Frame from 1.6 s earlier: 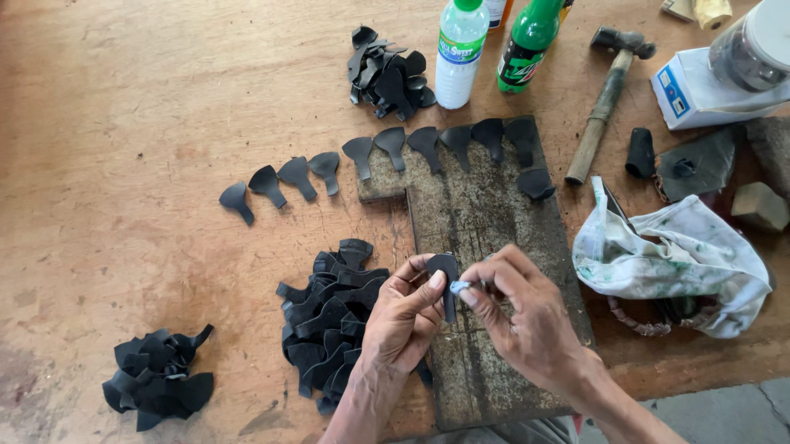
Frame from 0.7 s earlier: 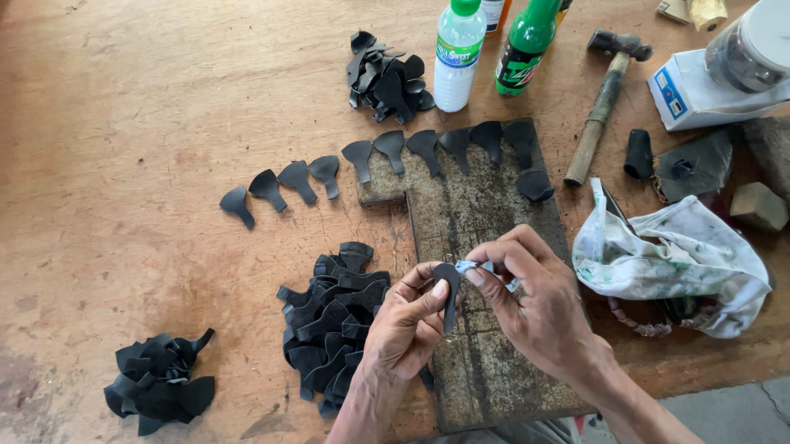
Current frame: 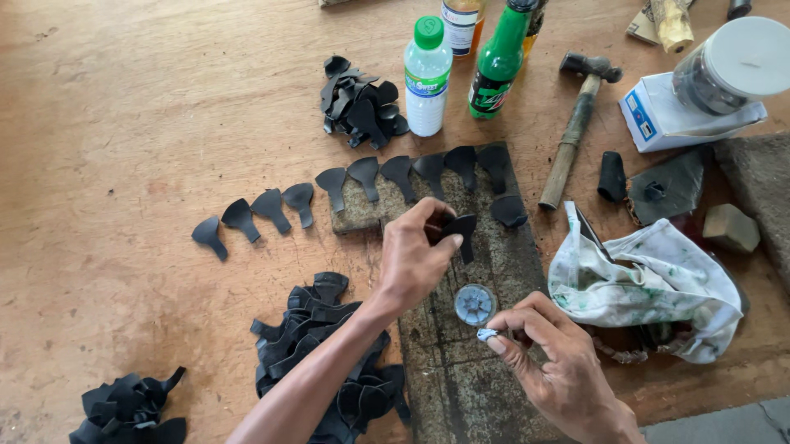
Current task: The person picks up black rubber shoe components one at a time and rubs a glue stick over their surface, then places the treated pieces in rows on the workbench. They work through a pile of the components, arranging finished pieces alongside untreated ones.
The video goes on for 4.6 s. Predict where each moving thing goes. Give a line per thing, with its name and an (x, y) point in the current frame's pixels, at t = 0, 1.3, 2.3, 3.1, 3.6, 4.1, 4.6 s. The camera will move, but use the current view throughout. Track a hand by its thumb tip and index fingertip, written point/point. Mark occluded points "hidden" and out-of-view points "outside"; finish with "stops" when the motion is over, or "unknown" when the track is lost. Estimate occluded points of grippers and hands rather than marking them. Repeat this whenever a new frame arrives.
black fan-shaped rubber piece: hidden hidden (367, 337) (420, 354) (433, 349) stops
small light-blue glue applicator: (488, 334) (473, 308) (470, 311) (468, 317) (450, 313) (446, 323) (441, 329)
left hand: (456, 239)/(451, 221) (379, 358)/(364, 319) (369, 351)/(362, 305) (411, 360)/(417, 333) (420, 359)/(425, 325) (421, 362)/(428, 325) (416, 352)/(423, 323)
right hand: (491, 341)/(493, 328) (475, 317)/(470, 298) (471, 314)/(465, 301) (471, 328)/(471, 311) (449, 323)/(452, 312) (448, 332)/(452, 318) (444, 341)/(446, 325)

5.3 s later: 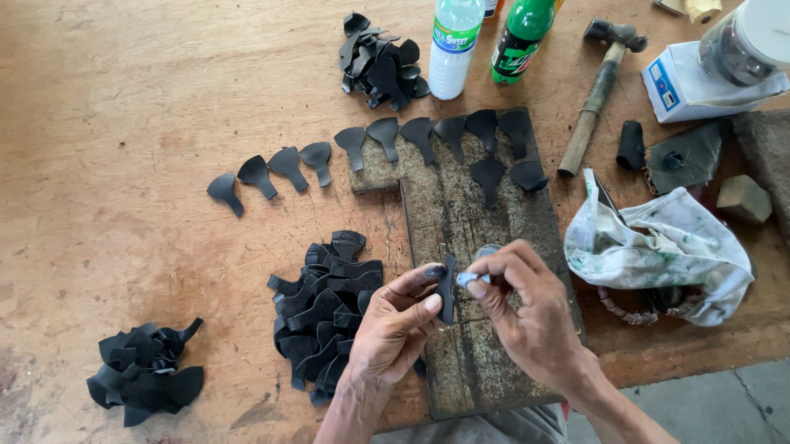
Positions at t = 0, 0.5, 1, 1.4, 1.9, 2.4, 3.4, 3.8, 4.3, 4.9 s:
black fan-shaped rubber piece: (447, 291) (443, 291) (437, 282) (436, 280) (436, 283) (435, 287) (444, 303) (438, 295) (430, 281) (428, 276)
small light-blue glue applicator: (468, 279) (466, 281) (448, 314) (448, 298) (459, 285) (463, 282) (462, 285) (461, 297) (444, 304) (440, 310)
left hand: (434, 297)/(440, 270) (433, 299)/(436, 269) (425, 292)/(427, 264) (423, 288)/(425, 261) (424, 292)/(427, 264) (428, 300)/(422, 255) (438, 298)/(429, 261) (430, 292)/(424, 258) (424, 280)/(416, 255) (418, 277)/(409, 255)
right hand: (469, 288)/(470, 278) (466, 292)/(468, 280) (452, 318)/(454, 305) (450, 311)/(452, 299) (460, 296)/(462, 286) (466, 291)/(468, 279) (466, 294)/(468, 280) (462, 305)/(464, 295) (445, 314)/(449, 304) (443, 316)/(446, 304)

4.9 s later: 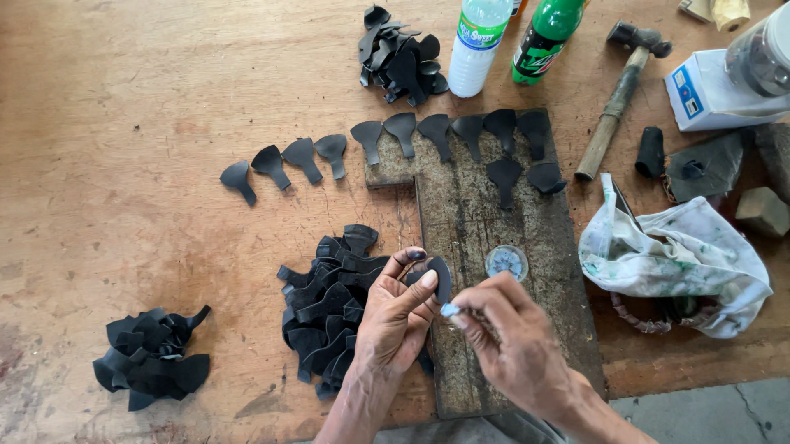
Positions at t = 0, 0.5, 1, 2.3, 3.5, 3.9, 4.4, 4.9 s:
black fan-shaped rubber piece: (438, 275) (442, 273) (448, 284) (434, 273) (432, 269) (438, 271) (439, 260) (473, 177)
small light-blue glue applicator: (451, 310) (466, 283) (469, 268) (447, 306) (454, 284) (468, 275) (468, 307) (523, 290)
left hand: (429, 275)/(420, 253) (435, 279)/(428, 250) (441, 286)/(437, 256) (427, 277)/(418, 249) (428, 270)/(413, 240) (433, 276)/(423, 245) (437, 262)/(424, 225) (469, 181)/(473, 141)
right hand: (453, 316)/(457, 304) (465, 292)/(470, 280) (471, 280)/(475, 271) (450, 311)/(453, 303) (458, 298)/(461, 288) (471, 287)/(476, 275) (475, 318)/(476, 305) (526, 299)/(529, 287)

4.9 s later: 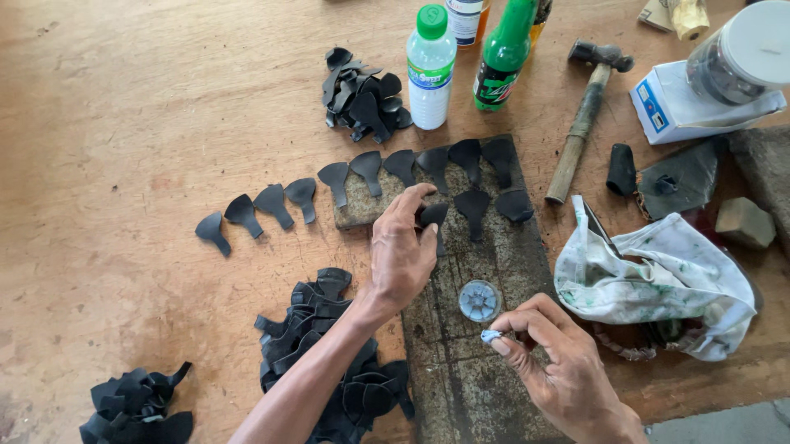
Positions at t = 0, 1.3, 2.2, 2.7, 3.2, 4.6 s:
black fan-shaped rubber piece: (395, 380) (392, 386) (368, 350) (401, 335) (396, 331) (433, 339)
small light-blue glue applicator: (491, 334) (476, 302) (475, 305) (483, 307) (484, 305) (438, 302)
left hand: (431, 223)/(430, 184) (385, 403)/(380, 377) (360, 357)/(352, 345) (398, 349)/(396, 332) (393, 341)/(398, 323) (417, 347)/(422, 315)
right hand: (494, 344)/(498, 331) (482, 312)/(482, 294) (485, 317)/(482, 298) (492, 320)/(490, 301) (491, 316)/(492, 298) (439, 311)/(444, 302)

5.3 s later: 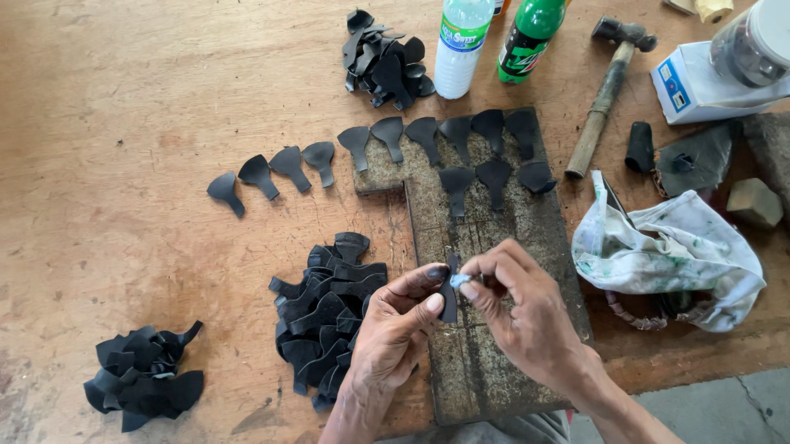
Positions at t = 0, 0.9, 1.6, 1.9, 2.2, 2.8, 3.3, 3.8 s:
black fan-shaped rubber piece: (449, 294) (444, 290) (441, 287) (440, 286) (433, 284) (440, 293) (430, 279) (439, 307)
small light-blue glue applicator: (460, 280) (455, 290) (453, 292) (459, 286) (449, 315) (453, 272) (450, 301) (454, 280)
left hand: (436, 299)/(441, 270) (431, 299)/(435, 272) (430, 295)/(430, 268) (429, 294)/(430, 267) (422, 292)/(423, 263) (427, 298)/(431, 270) (422, 292)/(413, 254) (434, 303)/(435, 261)
right hand: (463, 287)/(468, 277) (460, 299)/(463, 291) (456, 302)/(459, 293) (462, 298)/(465, 288) (456, 322)/(457, 312) (455, 283)/(459, 269) (454, 312)/(456, 297) (459, 290)/(459, 282)

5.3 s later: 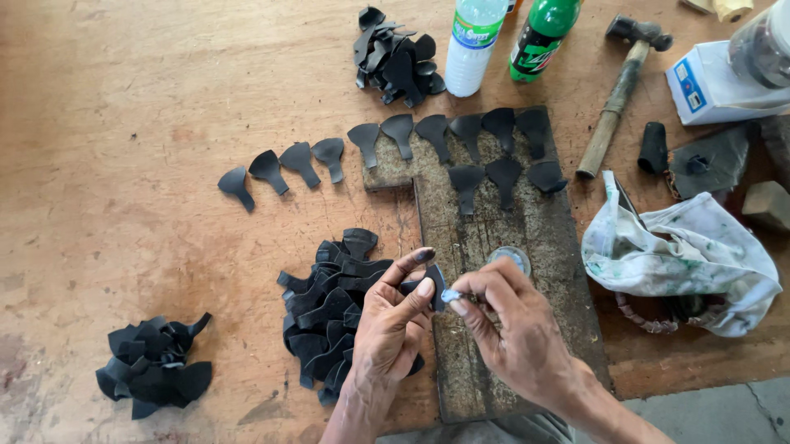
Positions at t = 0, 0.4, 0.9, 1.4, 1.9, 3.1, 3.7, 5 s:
black fan-shaped rubber piece: (434, 285) (433, 277) (440, 293) (438, 294) (435, 284) (430, 276) (424, 274) (433, 194)
small light-blue glue applicator: (451, 295) (445, 303) (463, 280) (464, 272) (456, 273) (443, 286) (443, 300) (508, 293)
left hand: (429, 282)/(428, 253) (424, 279)/(422, 252) (433, 293)/(433, 260) (431, 293)/(431, 262) (428, 286)/(424, 258) (423, 280)/(417, 254) (417, 276)/(404, 248) (431, 191)/(429, 168)
right hand: (453, 304)/(457, 294) (450, 314)/(454, 299) (464, 290)/(469, 282) (465, 283)/(470, 273) (459, 287)/(464, 275) (444, 297)/(449, 287) (448, 315)/(451, 304) (511, 302)/(513, 288)

